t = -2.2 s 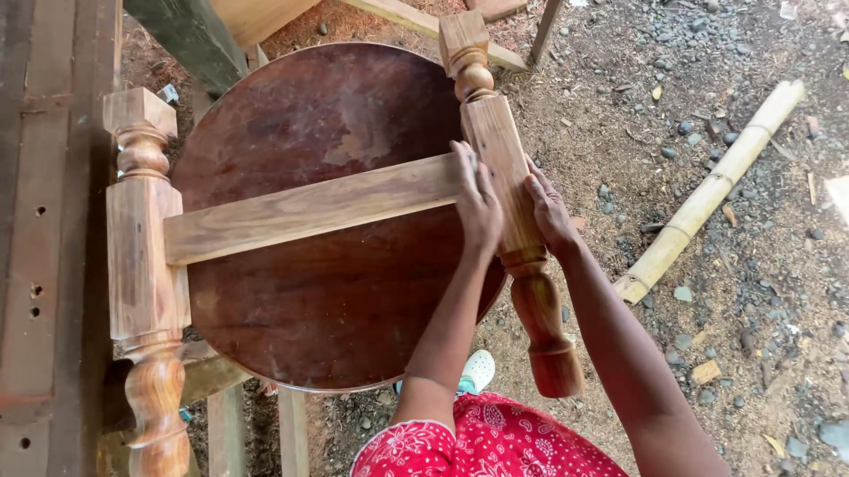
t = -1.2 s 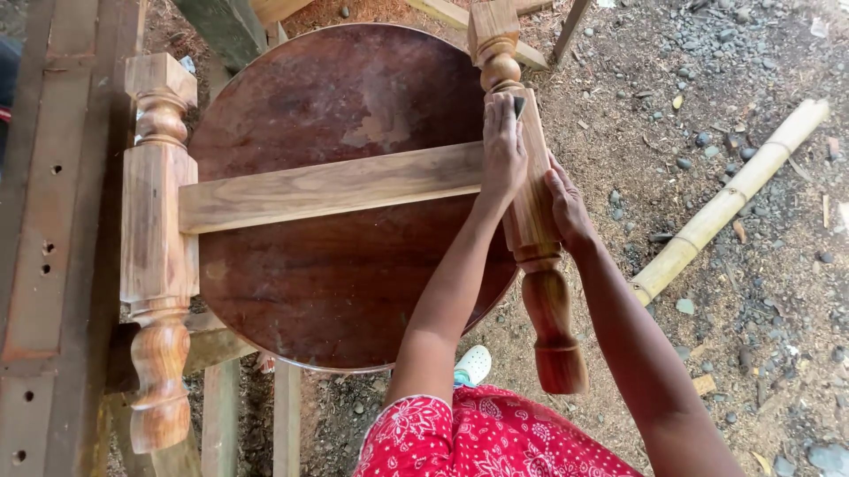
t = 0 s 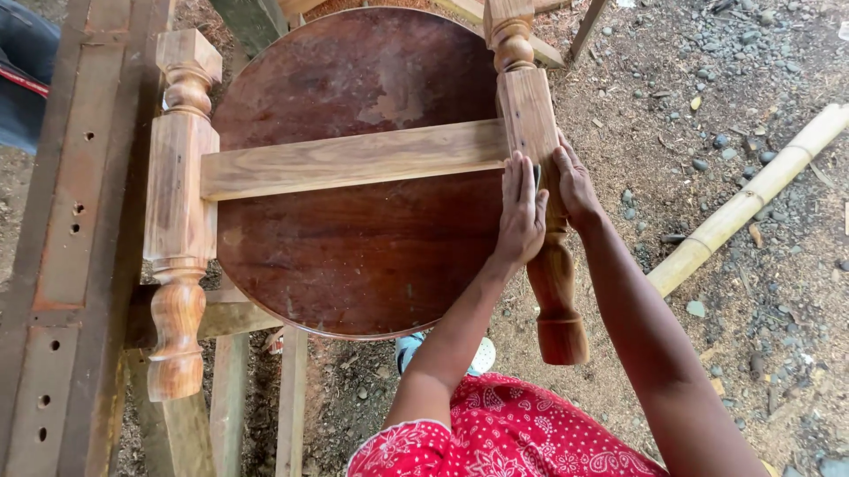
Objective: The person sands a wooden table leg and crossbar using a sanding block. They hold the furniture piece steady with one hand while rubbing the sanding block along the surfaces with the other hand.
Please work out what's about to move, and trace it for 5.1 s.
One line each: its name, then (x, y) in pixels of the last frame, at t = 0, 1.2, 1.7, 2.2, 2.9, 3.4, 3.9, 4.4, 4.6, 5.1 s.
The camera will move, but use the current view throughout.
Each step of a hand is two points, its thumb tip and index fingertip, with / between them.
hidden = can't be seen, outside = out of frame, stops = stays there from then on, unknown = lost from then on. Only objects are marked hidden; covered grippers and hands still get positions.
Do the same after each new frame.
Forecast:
left hand: (545, 194)/(523, 160) (549, 186)/(528, 148) (554, 168)/(529, 127) (562, 217)/(536, 170) (566, 184)/(545, 133) (538, 131)/(527, 84) (556, 259)/(567, 208) (522, 112)/(539, 87) (529, 102)/(536, 78) (551, 149)/(582, 128)
right hand: (560, 148)/(555, 129) (558, 149)/(554, 130) (557, 150)/(553, 132) (556, 153)/(553, 132) (566, 152)/(554, 140) (516, 283)/(547, 231) (514, 280)/(535, 254) stops

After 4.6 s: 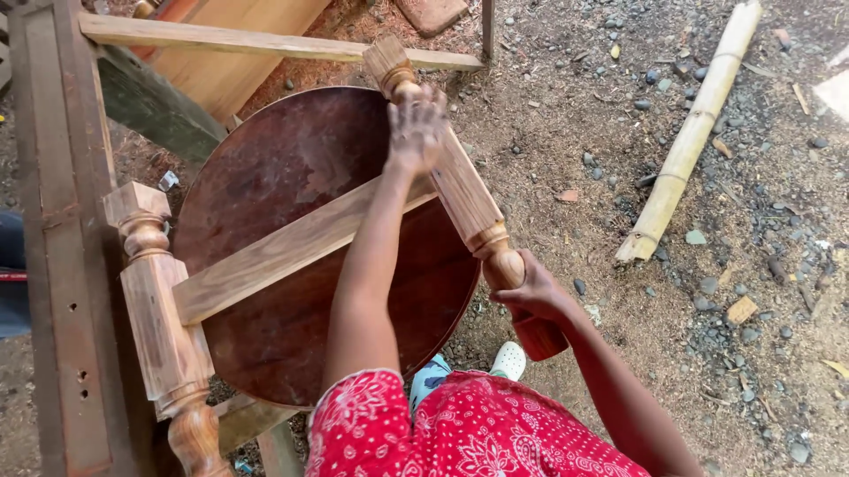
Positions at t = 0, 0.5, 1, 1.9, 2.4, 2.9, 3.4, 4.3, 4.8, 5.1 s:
dark gray sanding block: hidden hidden hidden (486, 214) hidden hidden hidden (516, 215) hidden hidden
left hand: (448, 130)/(447, 105) (480, 165)/(498, 138) (480, 196)/(487, 178) (496, 235)/(507, 203) (434, 124)/(424, 98) (469, 176)/(470, 149) (499, 210)/(513, 181) (508, 244)/(525, 225) (459, 116)/(450, 114) (508, 209)/(497, 211)

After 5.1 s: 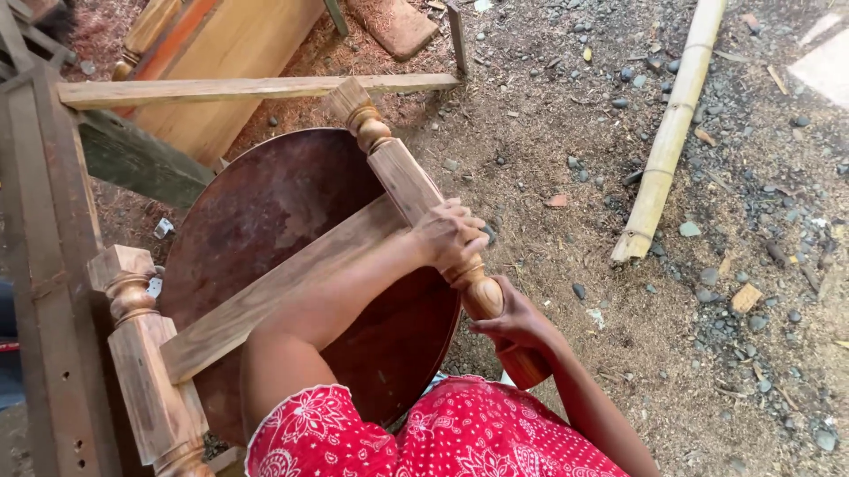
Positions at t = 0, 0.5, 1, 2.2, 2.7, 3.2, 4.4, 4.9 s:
dark gray sanding block: hidden hidden hidden (459, 221) (435, 213) (454, 205) hidden (493, 314)
left hand: (476, 235)/(466, 237) (438, 170)/(432, 175) (435, 177)/(426, 148) (468, 222)/(435, 197) (458, 218)/(414, 197) (481, 212)/(431, 182) (482, 266)/(472, 243) (487, 334)/(497, 317)
right hand: (472, 330)/(483, 288) (474, 327)/(481, 282) (479, 323)/(488, 280) (527, 317)/(510, 320) (527, 299)/(501, 323) (500, 327)/(494, 297) (496, 313)/(511, 286) (533, 282)/(511, 299)

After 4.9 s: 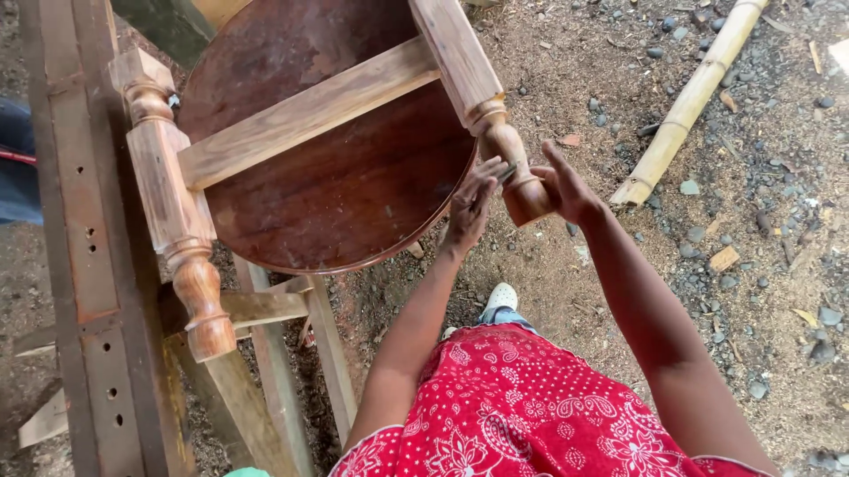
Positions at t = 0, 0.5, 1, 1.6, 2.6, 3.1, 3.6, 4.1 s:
dark gray sanding block: (504, 174) (490, 180) (502, 181) (503, 183) (492, 191) (508, 172) (477, 203) (463, 164)
left hand: (496, 189)/(506, 181) (490, 185)/(485, 166) (495, 187)/(486, 173) (498, 191)/(501, 193) (490, 196)/(490, 198) (502, 175)/(491, 179) (483, 208)/(487, 208) (461, 172)/(455, 178)
right hand: (548, 145)/(521, 176) (522, 158)/(504, 173) (506, 195)/(505, 182) (496, 203)/(507, 185) (491, 200)/(520, 162) (502, 192)/(488, 196) (491, 202)/(517, 153) (503, 195)/(501, 178)

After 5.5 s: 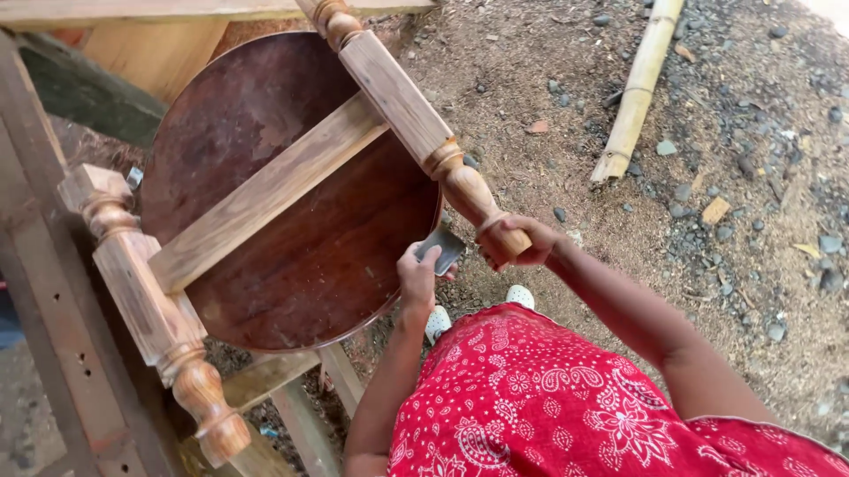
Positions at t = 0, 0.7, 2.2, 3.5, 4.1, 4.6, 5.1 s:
dark gray sanding block: (440, 249) (470, 239) (482, 269) (537, 242) (506, 248) hidden hidden
left hand: (440, 247)/(441, 241) (473, 246)/(469, 231) (473, 282)/(469, 255) (524, 247)/(524, 238) (481, 259)/(488, 241) (468, 282)/(469, 264) (489, 259)/(504, 258)
right hand: (503, 220)/(476, 239) (495, 212)/(474, 223) (470, 251)/(494, 226) (496, 221)/(476, 233) (492, 222)/(487, 216) (485, 236)/(500, 215) (484, 237)/(499, 215)

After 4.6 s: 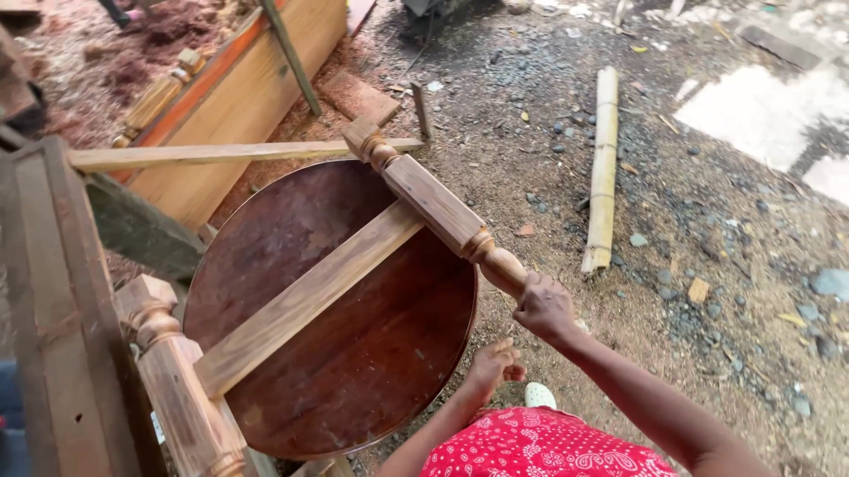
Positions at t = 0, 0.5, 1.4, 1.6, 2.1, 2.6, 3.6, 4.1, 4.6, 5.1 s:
dark gray sanding block: hidden hidden (551, 291) (559, 284) (584, 286) (533, 301) (527, 317) (490, 326) (488, 333) (498, 329)
left hand: (514, 353)/(509, 337) (530, 328)/(542, 328) (540, 301)/(547, 319) (557, 282)/(565, 305) (583, 267)/(564, 285) (529, 300)/(537, 310) (510, 307)/(542, 321) (490, 328)/(493, 325) (486, 336)/(486, 332) (500, 327)/(497, 322)
right hand: (523, 307)/(534, 287) (522, 308)/(533, 287) (537, 276)/(510, 288) (545, 269)/(527, 308) (536, 267)/(505, 275) (517, 288)/(500, 281) (517, 299)/(526, 265) (537, 256)/(513, 268) (515, 290)/(522, 289) (519, 278)/(511, 273)

